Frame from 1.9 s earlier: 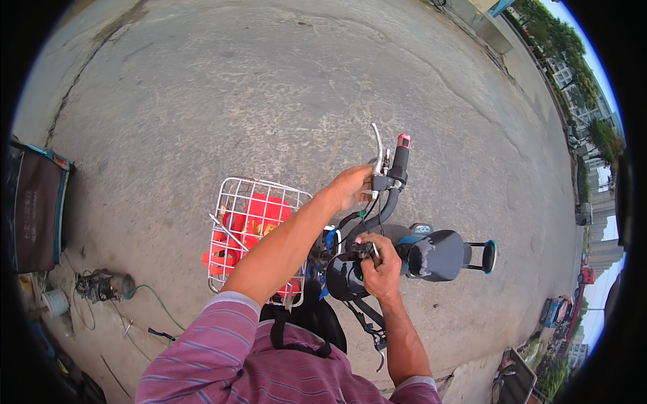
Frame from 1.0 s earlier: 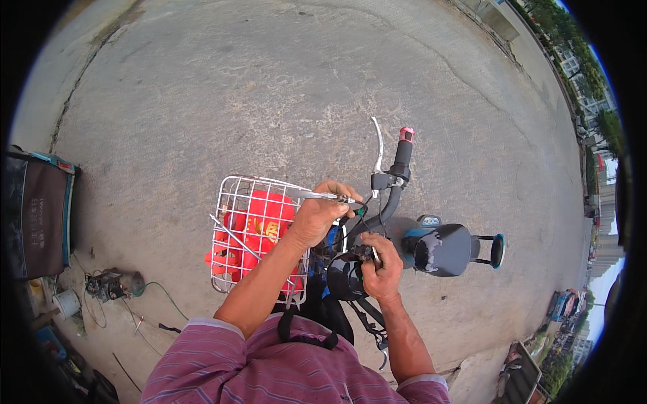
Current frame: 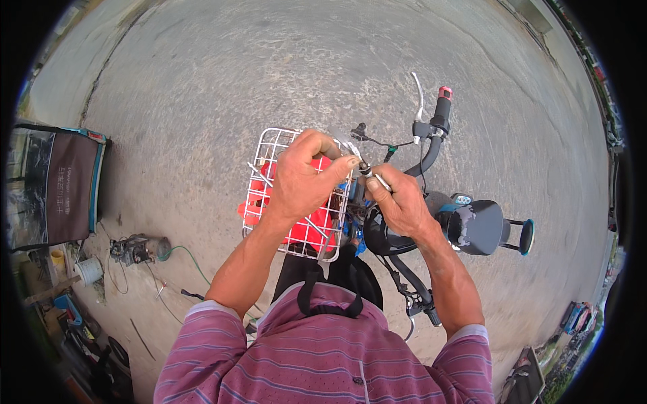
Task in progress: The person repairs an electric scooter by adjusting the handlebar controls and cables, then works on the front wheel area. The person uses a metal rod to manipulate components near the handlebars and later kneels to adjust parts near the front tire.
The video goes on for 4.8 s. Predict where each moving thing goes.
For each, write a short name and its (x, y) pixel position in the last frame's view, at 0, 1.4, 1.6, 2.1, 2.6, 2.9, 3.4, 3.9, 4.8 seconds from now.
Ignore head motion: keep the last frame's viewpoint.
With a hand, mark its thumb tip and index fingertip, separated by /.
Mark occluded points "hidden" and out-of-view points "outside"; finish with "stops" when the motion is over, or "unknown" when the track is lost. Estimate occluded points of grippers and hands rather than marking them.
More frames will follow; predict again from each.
blue and black electric scooter: (404, 227) (416, 245) (414, 246) (406, 238) (403, 230) (381, 232) (378, 222) (381, 214) (375, 205)
black brake cable with metal end: (356, 159) (302, 199) (305, 181) (333, 194) (336, 199) (343, 204) (338, 197) (346, 198) (339, 204)
short thin metal rod: (382, 182) (437, 282) hidden hidden hidden hidden hidden hidden hidden
left hand: (348, 165)/(337, 153) (292, 200)/(293, 202) (297, 180)/(294, 180) (328, 198)/(322, 196) (332, 204)/(327, 200) (339, 208)/(336, 204) (334, 201)/(331, 196) (337, 204)/(333, 198) (332, 210)/(329, 202)
right hand: (369, 184)/(368, 181) (401, 310)/(433, 283) (393, 303)/(426, 274) (407, 300)/(431, 278) (406, 303)/(431, 279) (407, 305)/(434, 282) (410, 303)/(439, 285) (412, 301)/(437, 281) (411, 306)/(439, 289)

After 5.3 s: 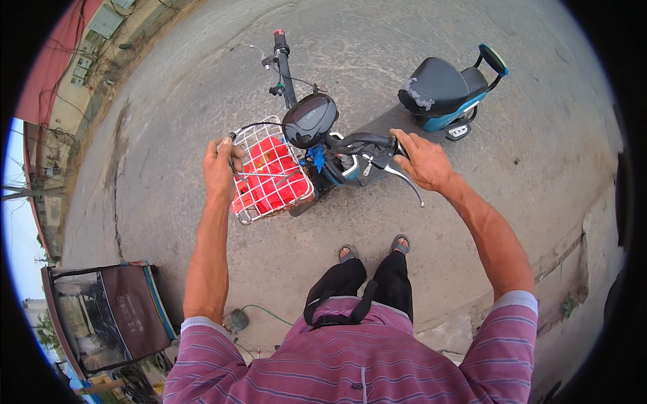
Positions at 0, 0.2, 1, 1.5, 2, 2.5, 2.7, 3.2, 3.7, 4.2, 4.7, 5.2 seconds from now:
short thin metal rod: hidden hidden (413, 235) (371, 238) (344, 229) (339, 229) (337, 227) (333, 210) hidden hidden hidden hidden
left hand: (228, 140)/(235, 141) (226, 139)/(232, 140) (258, 207)/(261, 202) (319, 224)/(322, 226) (312, 204)/(316, 202) (313, 198)/(318, 199) stops
right hand: (398, 159)/(396, 131) (403, 151)/(398, 132) (411, 234)/(405, 239) (368, 241)/(374, 242) (347, 231)/(351, 229) (340, 231)/(342, 230) (338, 229)/(340, 228) (333, 213)/(337, 212) (321, 198)/(322, 202) stops

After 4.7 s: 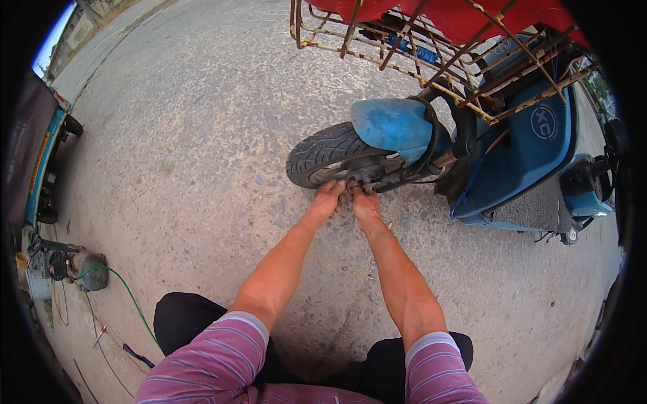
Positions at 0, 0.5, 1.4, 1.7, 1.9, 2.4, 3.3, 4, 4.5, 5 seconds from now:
right hand: (352, 183)/(349, 184) (354, 185)/(351, 186) (352, 185)/(348, 186) (355, 184)/(349, 186) (354, 184)/(349, 185) (345, 185)/(345, 188) (343, 183)/(339, 193) stops

